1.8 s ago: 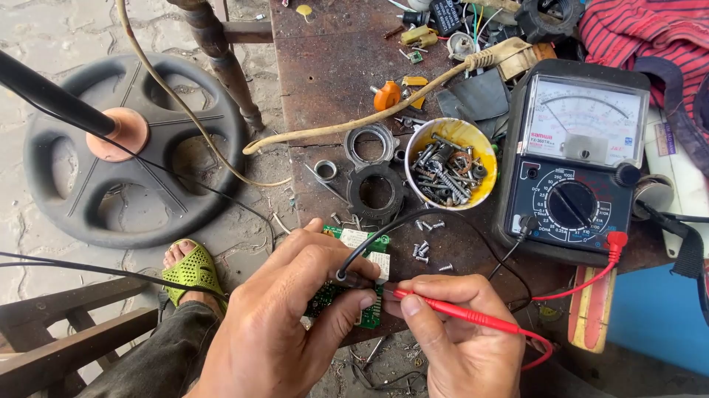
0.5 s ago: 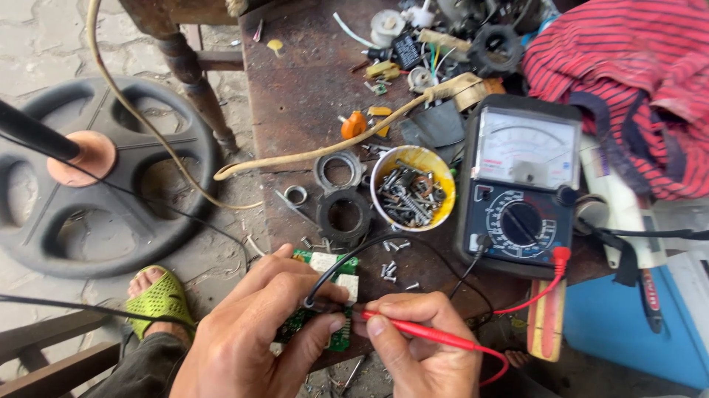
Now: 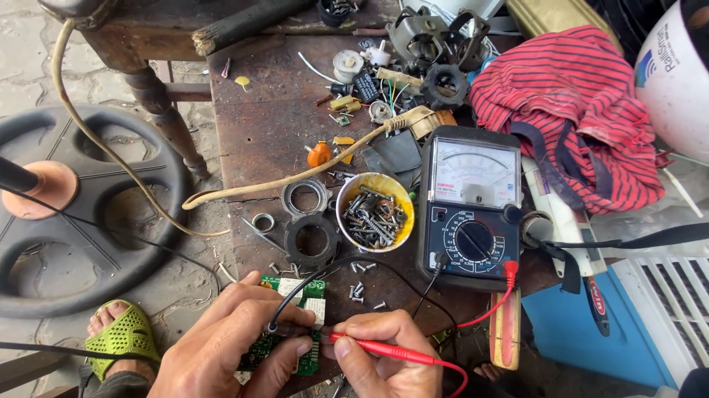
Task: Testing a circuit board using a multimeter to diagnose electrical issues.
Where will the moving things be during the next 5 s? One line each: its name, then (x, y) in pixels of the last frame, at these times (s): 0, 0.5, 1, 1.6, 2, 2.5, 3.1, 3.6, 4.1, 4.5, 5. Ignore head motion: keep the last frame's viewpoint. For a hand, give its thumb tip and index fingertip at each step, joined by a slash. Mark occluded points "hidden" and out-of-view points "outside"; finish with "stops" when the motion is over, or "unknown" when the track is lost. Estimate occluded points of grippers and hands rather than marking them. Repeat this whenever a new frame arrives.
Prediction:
red test probe: (382, 349) (393, 384) (412, 395) outside (262, 380) (267, 371) (270, 381) (272, 381) (276, 376) (276, 372) (278, 370)
black test probe: (288, 328) (369, 353) (393, 355) (390, 349) (423, 352) (412, 354) (395, 353) (391, 356) stops
left hand: (306, 335)/(302, 318) (314, 389)/(354, 336) (352, 397)/(349, 359) outside/(322, 360) (291, 376)/(285, 364) (296, 355)/(288, 347) (301, 367)/(299, 353) (301, 365)/(299, 353) (308, 368)/(304, 346) (311, 362)/(306, 341) (304, 353)/(302, 349)
right hand: (340, 339)/(349, 337) outside/(354, 285) (353, 380)/(376, 327) (362, 342)/(370, 325) (391, 347)/(399, 331) (372, 347)/(373, 334) (344, 347)/(359, 330) (341, 350)/(354, 338) (340, 350)/(352, 341) stops

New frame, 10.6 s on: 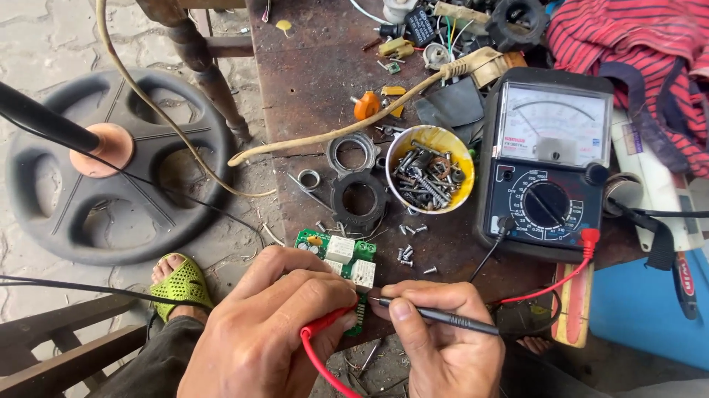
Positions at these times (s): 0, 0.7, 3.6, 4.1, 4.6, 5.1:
red test probe: (326, 322) (329, 321) hidden hidden hidden outside
black test probe: (443, 316) (440, 319) hidden hidden hidden outside
black analog multimeter: (547, 165) (547, 165) (560, 177) (541, 166) stops
left hand: (354, 312)/(352, 303) (362, 308)/(359, 298) (501, 222)/(499, 229) (488, 210)/(496, 219) unknown

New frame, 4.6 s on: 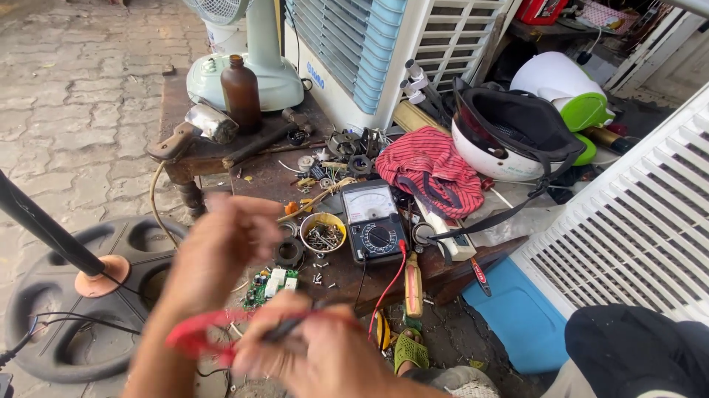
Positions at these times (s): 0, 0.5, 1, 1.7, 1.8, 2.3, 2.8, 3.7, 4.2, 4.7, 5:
red test probe: (216, 349) (263, 261) (157, 247) (239, 265) (242, 267) (246, 259) (248, 259) (200, 254) (155, 240) (171, 245) (178, 247)
black test probe: (282, 328) (307, 261) (322, 281) (299, 273) (301, 273) (310, 264) (303, 275) (275, 288) (232, 267) (242, 277) (249, 279)
left hand: (219, 195)/(277, 212) (263, 264)/(273, 259) (152, 246)/(171, 242) (250, 277)/(260, 285) (252, 279)/(260, 286) (257, 265)/(266, 275) (263, 270)/(270, 271) (232, 293)/(224, 271) (187, 278)/(179, 249) (199, 283)/(193, 261) (207, 284)/(201, 266)
right hand: (238, 359)/(251, 351) (274, 265)/(283, 266) (324, 308)/(329, 305) (279, 277)/(286, 283) (277, 278)/(283, 282) (293, 266)/(296, 273) (281, 281)/(285, 282) (365, 245)/(391, 257) (349, 318)/(359, 318) (398, 241)/(396, 240) (406, 243)/(406, 245)

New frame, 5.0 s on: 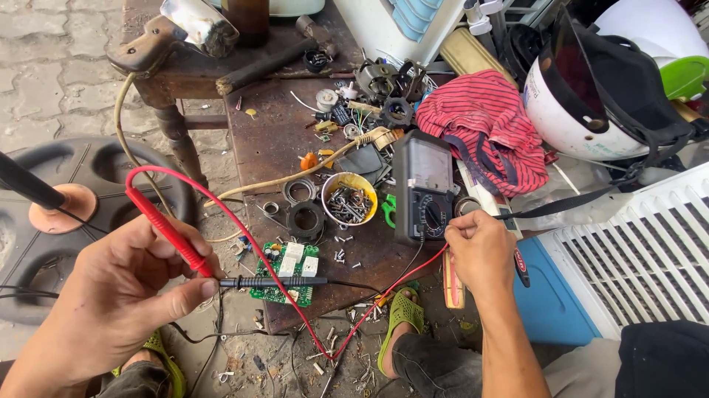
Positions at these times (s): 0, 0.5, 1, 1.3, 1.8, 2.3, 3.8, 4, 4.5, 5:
red test probe: (170, 233) (188, 237) (228, 246) (258, 257) (291, 261) (282, 277) (307, 289) (348, 294) (336, 290) (286, 276)
black test probe: (271, 282) (285, 287) (300, 292) (330, 295) (355, 304) (348, 316) (353, 311) (359, 306) (379, 305) (372, 307)
left hand: (213, 288)/(204, 263) (227, 290)/(219, 267) (261, 294)/(254, 276) (292, 300)/(280, 291) (300, 302)/(296, 297) (288, 284)/(281, 293) (310, 316)/(301, 313) (319, 311)/(313, 313) (317, 320)/(325, 276) (298, 286)/(299, 269)
right hand: (452, 230)/(450, 232) (448, 229)/(447, 231) (314, 326)/(322, 332) (302, 315)/(293, 298) (319, 297)/(314, 309) (313, 321)/(317, 312) (304, 317)/(310, 307) (313, 312)/(309, 302) (328, 293)/(321, 283) (330, 289)/(313, 278)

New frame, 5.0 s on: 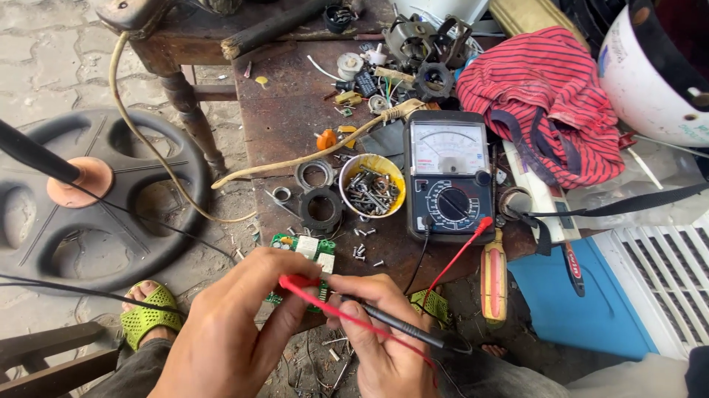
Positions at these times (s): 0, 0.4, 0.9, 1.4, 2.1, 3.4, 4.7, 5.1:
red test probe: (297, 282) (285, 264) (287, 268) (288, 264) (301, 268) stops
black test probe: (401, 326) (385, 318) (378, 312) (408, 299) (389, 289) (385, 294) stops
left hand: (310, 296)/(312, 274) (301, 278)/(306, 267) (302, 283)/(310, 276) (303, 278)/(304, 262) (311, 275)/(314, 269) stops
right hand: (351, 303)/(330, 282) (335, 310)/(337, 293) (332, 311)/(334, 291) (367, 289)/(371, 278) (344, 290)/(358, 281) (342, 291)/(350, 286) stops

